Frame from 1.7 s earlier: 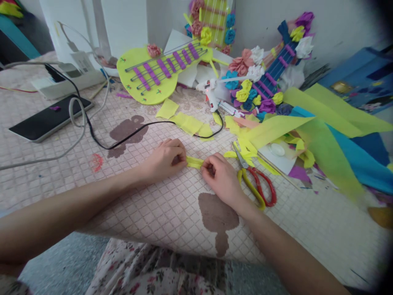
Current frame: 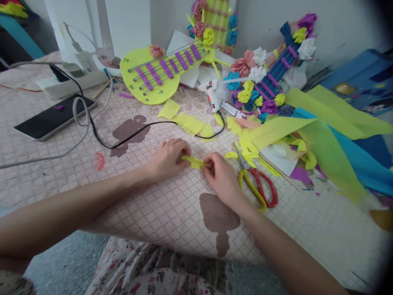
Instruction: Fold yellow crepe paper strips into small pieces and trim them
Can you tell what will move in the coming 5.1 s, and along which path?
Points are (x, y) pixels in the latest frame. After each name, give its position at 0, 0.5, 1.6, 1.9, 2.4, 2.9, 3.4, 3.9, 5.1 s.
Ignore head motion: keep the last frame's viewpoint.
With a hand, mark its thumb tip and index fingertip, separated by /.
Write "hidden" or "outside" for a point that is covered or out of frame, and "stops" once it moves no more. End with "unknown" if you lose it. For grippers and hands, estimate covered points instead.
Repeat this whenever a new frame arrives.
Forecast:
left hand: (187, 161)/(188, 157) (186, 160)/(192, 161) (186, 163)/(184, 163) (187, 162)/(185, 162) (187, 161)/(191, 162) (189, 163)/(192, 164) (189, 159)/(189, 161) (187, 154)/(186, 157) (186, 153)/(186, 153)

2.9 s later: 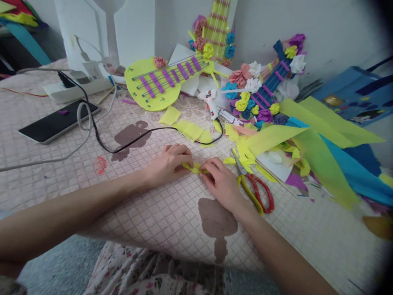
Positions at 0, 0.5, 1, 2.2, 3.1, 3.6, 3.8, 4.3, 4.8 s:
narrow folded yellow crepe strip: (195, 169) (195, 167) (195, 166) (194, 164) (191, 166) (191, 162) stops
left hand: (189, 168)/(192, 169) (189, 164)/(189, 166) (187, 159)/(185, 162) (186, 158)/(186, 158) (195, 168)/(191, 169) (194, 164)/(194, 165) (189, 160)/(193, 160) (191, 164)/(188, 159) (192, 161)/(187, 162)
right hand: (203, 173)/(200, 173) (202, 173)/(199, 172) (206, 167)/(204, 170) (205, 167)/(205, 168) (195, 171)/(196, 171) (201, 168)/(197, 169) stops

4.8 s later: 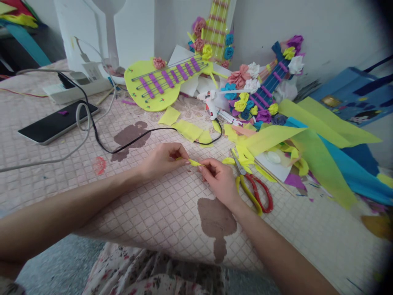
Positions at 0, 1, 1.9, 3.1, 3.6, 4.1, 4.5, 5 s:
narrow folded yellow crepe strip: (193, 162) (192, 161) (197, 167) (234, 159) (234, 159) (223, 161) hidden hidden
left hand: (191, 161)/(187, 162) (192, 158)/(191, 155) (191, 163)/(188, 165) (229, 156)/(228, 158) (232, 158)/(228, 159) (220, 161)/(220, 162) (182, 135)/(184, 134) (168, 126)/(164, 117)
right hand: (200, 168)/(199, 168) (202, 166)/(200, 167) (207, 168)/(202, 167) (249, 189)/(253, 180) (251, 191)/(260, 180) (247, 187)/(249, 178) (196, 183)/(193, 179) (188, 190)/(186, 190)

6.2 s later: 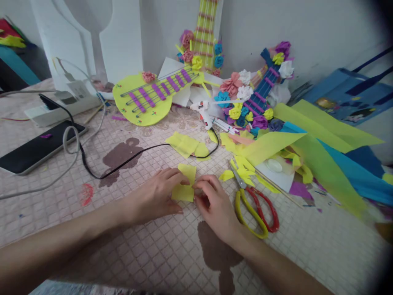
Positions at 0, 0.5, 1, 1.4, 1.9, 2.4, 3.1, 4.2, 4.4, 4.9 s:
left hand: (180, 205)/(189, 187) (175, 192)/(184, 194) (176, 200)/(179, 205) (178, 197)/(179, 202) (178, 199)/(179, 203) (181, 203)/(182, 207) (184, 207)/(184, 210) (186, 201)/(185, 204) (183, 208)/(185, 204) (185, 200)/(186, 201)
right hand: (199, 197)/(192, 191) (197, 196)/(191, 199) (196, 198)/(191, 202) (198, 201)/(193, 204) (201, 201)/(194, 203) (195, 204)/(195, 208) (197, 208)/(191, 209) (195, 201)/(192, 205) stops

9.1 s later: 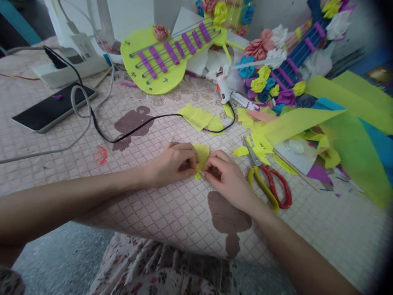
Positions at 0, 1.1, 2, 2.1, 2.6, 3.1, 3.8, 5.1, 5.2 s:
left hand: (194, 168)/(194, 171) (193, 168)/(194, 171) (192, 169)/(193, 171) (192, 169)/(194, 170) (194, 170)/(194, 172) (193, 177)/(194, 172) (196, 174)/(196, 170) stops

